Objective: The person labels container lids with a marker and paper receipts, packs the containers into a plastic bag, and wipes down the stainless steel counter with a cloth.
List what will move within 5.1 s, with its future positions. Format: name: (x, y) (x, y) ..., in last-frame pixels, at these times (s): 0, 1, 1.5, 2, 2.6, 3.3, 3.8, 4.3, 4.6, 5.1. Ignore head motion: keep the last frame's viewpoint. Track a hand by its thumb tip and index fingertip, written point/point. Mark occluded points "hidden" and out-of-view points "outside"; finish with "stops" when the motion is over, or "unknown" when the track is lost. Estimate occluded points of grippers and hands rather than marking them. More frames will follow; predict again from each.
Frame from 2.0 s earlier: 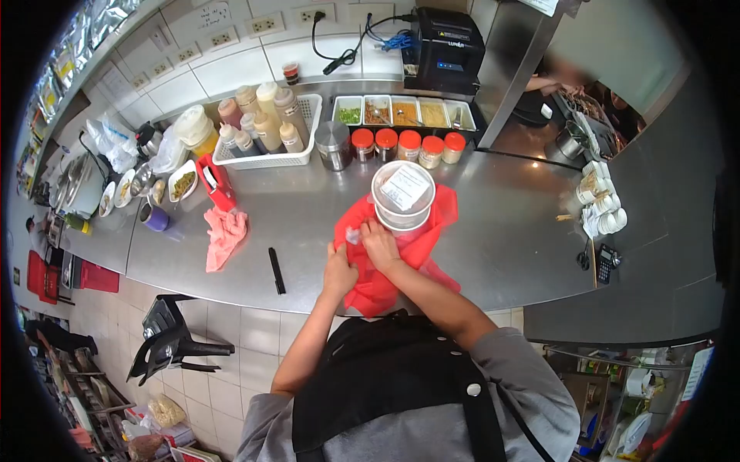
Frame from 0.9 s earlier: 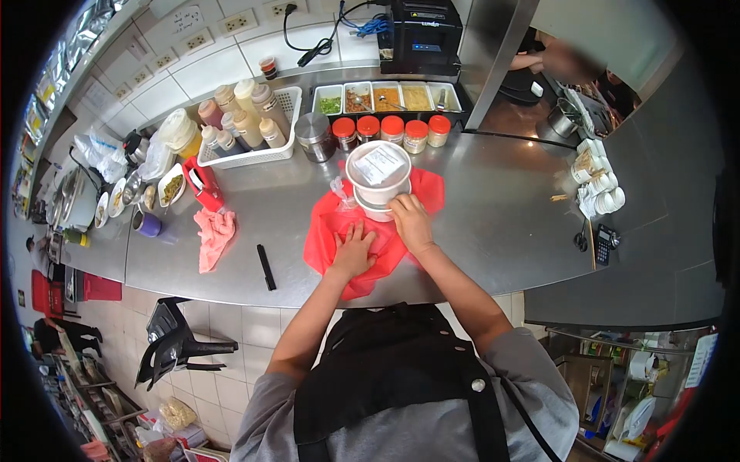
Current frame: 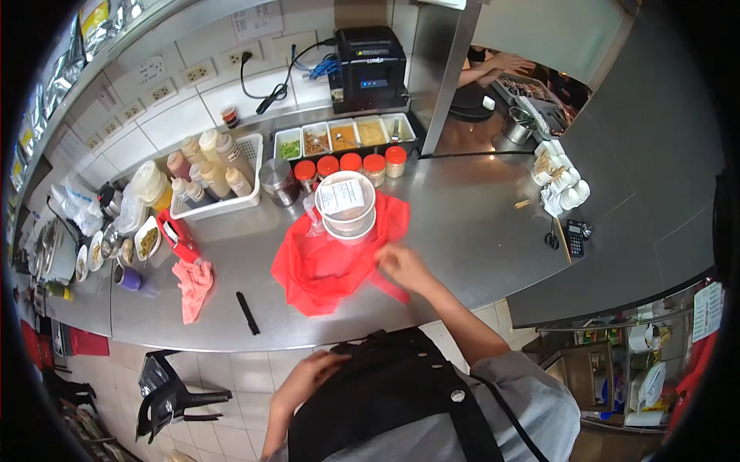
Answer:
left hand: (340, 367)/(348, 357) (326, 384)/(325, 376) (312, 398)/(308, 395) (317, 397)/(316, 396) (307, 399)/(304, 390) (308, 393)/(310, 393) (308, 393)/(308, 393) (310, 405)/(312, 401) (307, 406)/(312, 404) (297, 417)/(302, 416)
right hand: (382, 258)/(379, 255) (365, 353)/(367, 348) (348, 366)/(345, 364) (318, 392)/(325, 386) (316, 385)/(323, 383) (311, 388)/(315, 384) (316, 384)/(320, 380) (307, 392)/(314, 387) (304, 399)/(310, 394) (296, 399)/(302, 398)

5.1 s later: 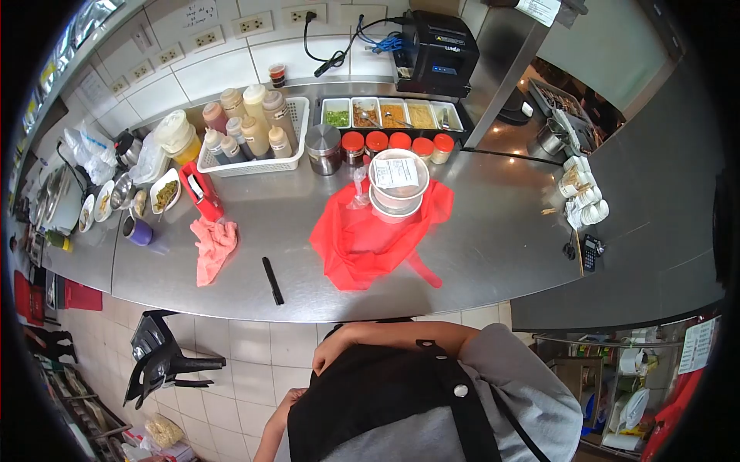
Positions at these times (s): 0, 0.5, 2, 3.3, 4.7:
pink cloth: (214, 247) (214, 247) (214, 247) (214, 247) (229, 267)
left hand: (314, 395)/(319, 394) (294, 401)/(300, 394) (322, 354)/(321, 350) (304, 311)/(293, 295) (239, 284)/(239, 275)
right hand: (321, 376)/(324, 375) (303, 370)/(306, 367) (377, 326)/(375, 323) (534, 216)/(542, 202) (258, 273)/(258, 264)

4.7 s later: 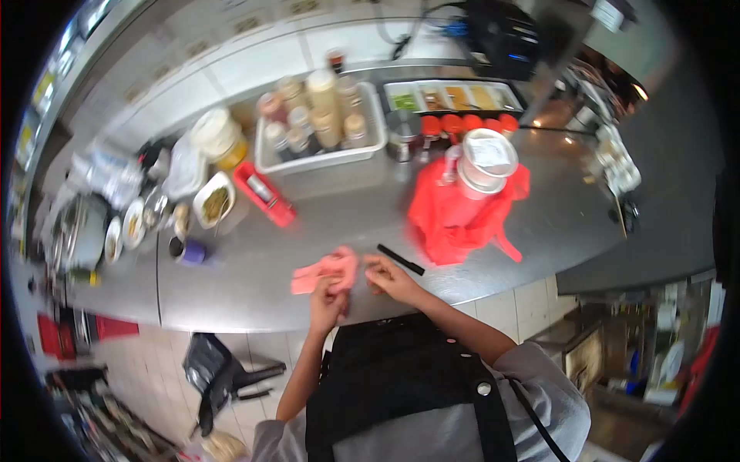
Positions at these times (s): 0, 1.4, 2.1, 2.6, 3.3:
pink cloth: (327, 273) (306, 190) (287, 214) (193, 279) (368, 292)
red tape dispenser: (264, 193) (251, 150) stops
purple cup with white spoon: (187, 251) (187, 251) (185, 250) (159, 279) (179, 229)
left hand: (345, 289)/(343, 279) (258, 184)/(234, 170) (192, 246)/(169, 242) (166, 271)/(148, 273) (197, 236)/(175, 234)
right hand: (369, 274)/(364, 264) (303, 195)/(305, 178) (282, 228)/(285, 201) (184, 289)/(185, 284) (353, 307)/(352, 284)

